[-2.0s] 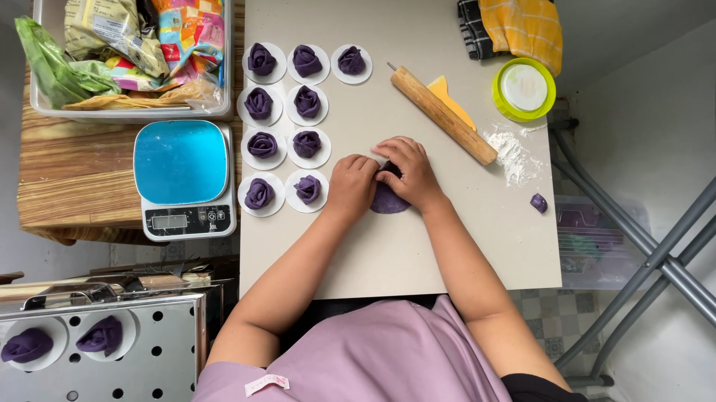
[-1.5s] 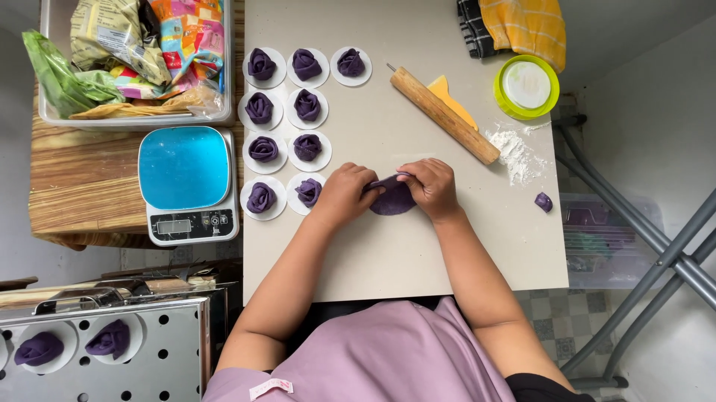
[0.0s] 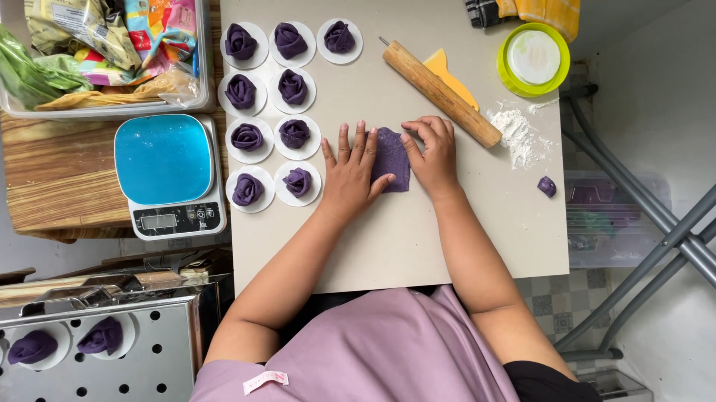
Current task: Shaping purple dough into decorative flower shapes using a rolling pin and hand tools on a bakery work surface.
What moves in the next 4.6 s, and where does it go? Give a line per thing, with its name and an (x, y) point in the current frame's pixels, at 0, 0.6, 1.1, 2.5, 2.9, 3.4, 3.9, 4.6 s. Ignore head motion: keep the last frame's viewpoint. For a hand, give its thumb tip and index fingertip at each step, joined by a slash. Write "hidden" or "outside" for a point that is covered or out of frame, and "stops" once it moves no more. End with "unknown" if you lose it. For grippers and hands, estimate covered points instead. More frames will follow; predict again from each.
left hand: (396, 176)/(374, 131) (404, 186)/(390, 141) (384, 184)/(379, 130) (398, 180)/(385, 133) (409, 190)/(396, 141) (418, 200)/(409, 148) (429, 199)/(416, 144) (396, 188)/(374, 141)
right hand: (403, 135)/(404, 127) (401, 132)/(402, 127) (406, 144)/(407, 131) (450, 190)/(455, 170) (403, 198)/(425, 156) (406, 175)/(409, 137) (435, 159)/(434, 137) (474, 60)/(480, 33)

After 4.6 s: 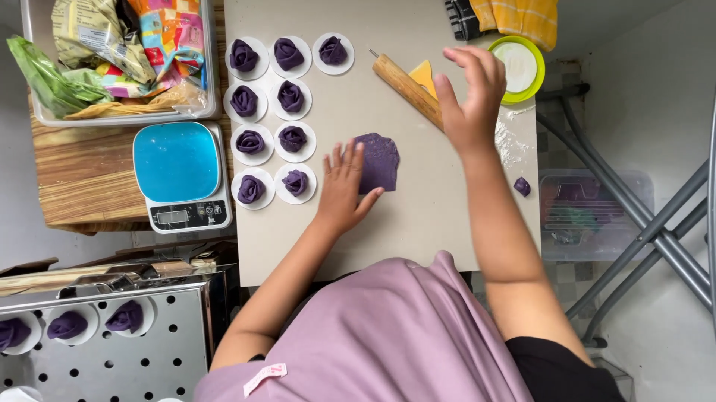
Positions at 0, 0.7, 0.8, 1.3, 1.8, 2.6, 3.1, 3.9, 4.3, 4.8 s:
yellow plastic dough scraper: (427, 83) (438, 92) (449, 82) (401, 161) (398, 168) (414, 171) (418, 171) (395, 173) stops
left hand: (382, 189)/(362, 148) (371, 219)/(360, 182) (371, 217)/(360, 181) (373, 221)/(368, 184) (373, 218)/(368, 184) unknown
right hand: (441, 86)/(448, 62) (448, 103)/(458, 99) (454, 95)/(464, 92) (408, 156)/(412, 150) (399, 165)/(403, 155) (402, 166)/(403, 164) (415, 171)/(420, 160) (392, 174)/(392, 166) (388, 171)/(389, 162) (387, 176)/(388, 168)

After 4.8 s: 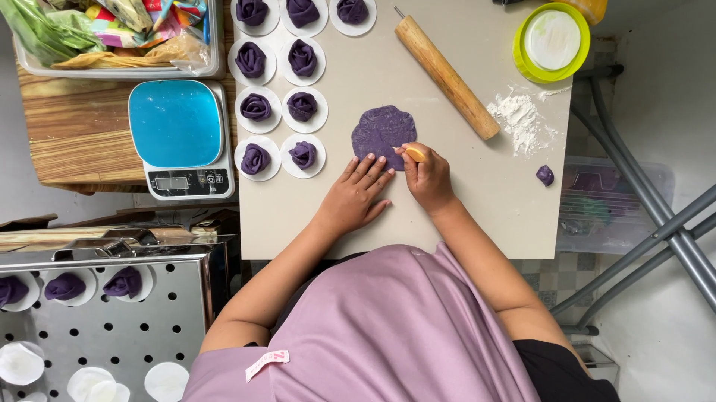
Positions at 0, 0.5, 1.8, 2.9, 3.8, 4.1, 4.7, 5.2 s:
yellow plastic dough scraper: (413, 153) (457, 169) (417, 136) (413, 147) (409, 146) (404, 146) (441, 120) (406, 117)
left hand: (390, 202)/(393, 171) (389, 203)/(393, 173) (388, 207)/(391, 180) (379, 198)/(380, 175) stops
right hand: (404, 155)/(406, 147) (452, 168)/(453, 165) (401, 134)/(413, 137) (405, 151)/(404, 141) (397, 151)/(398, 143) (393, 150)/(394, 144) (427, 120)/(435, 120) (395, 118)/(408, 89)

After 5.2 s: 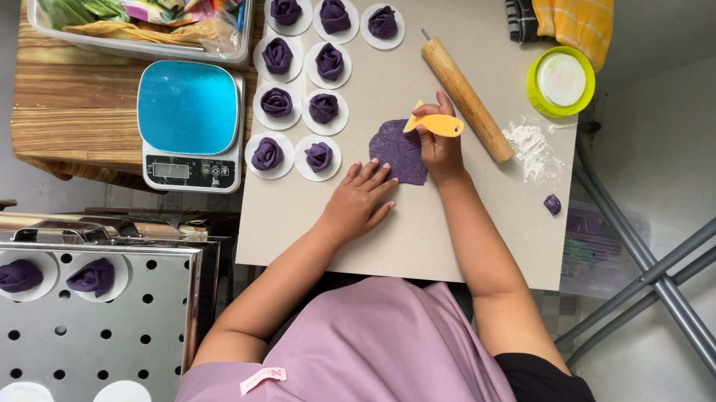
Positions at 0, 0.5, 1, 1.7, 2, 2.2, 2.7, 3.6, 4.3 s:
yellow plastic dough scraper: (432, 124) (423, 126) (421, 117) (402, 129) (397, 134) (396, 132) (373, 114) (417, 169) (402, 192)
left hand: (394, 203)/(397, 180) (394, 202)/(398, 180) (394, 202)/(398, 180) (393, 201)/(394, 174) (393, 201)/(394, 173) (393, 201)/(394, 173) (393, 199)/(394, 172) (382, 185)/(383, 170) (371, 187)/(378, 175)
right hand: (421, 124)/(436, 96) (412, 133)/(426, 99) (406, 127)/(413, 112) (392, 137)/(388, 131) (389, 139)/(386, 140) (390, 138)/(386, 138) (369, 124)/(363, 116) (400, 172)/(411, 164) (391, 197)/(395, 187)

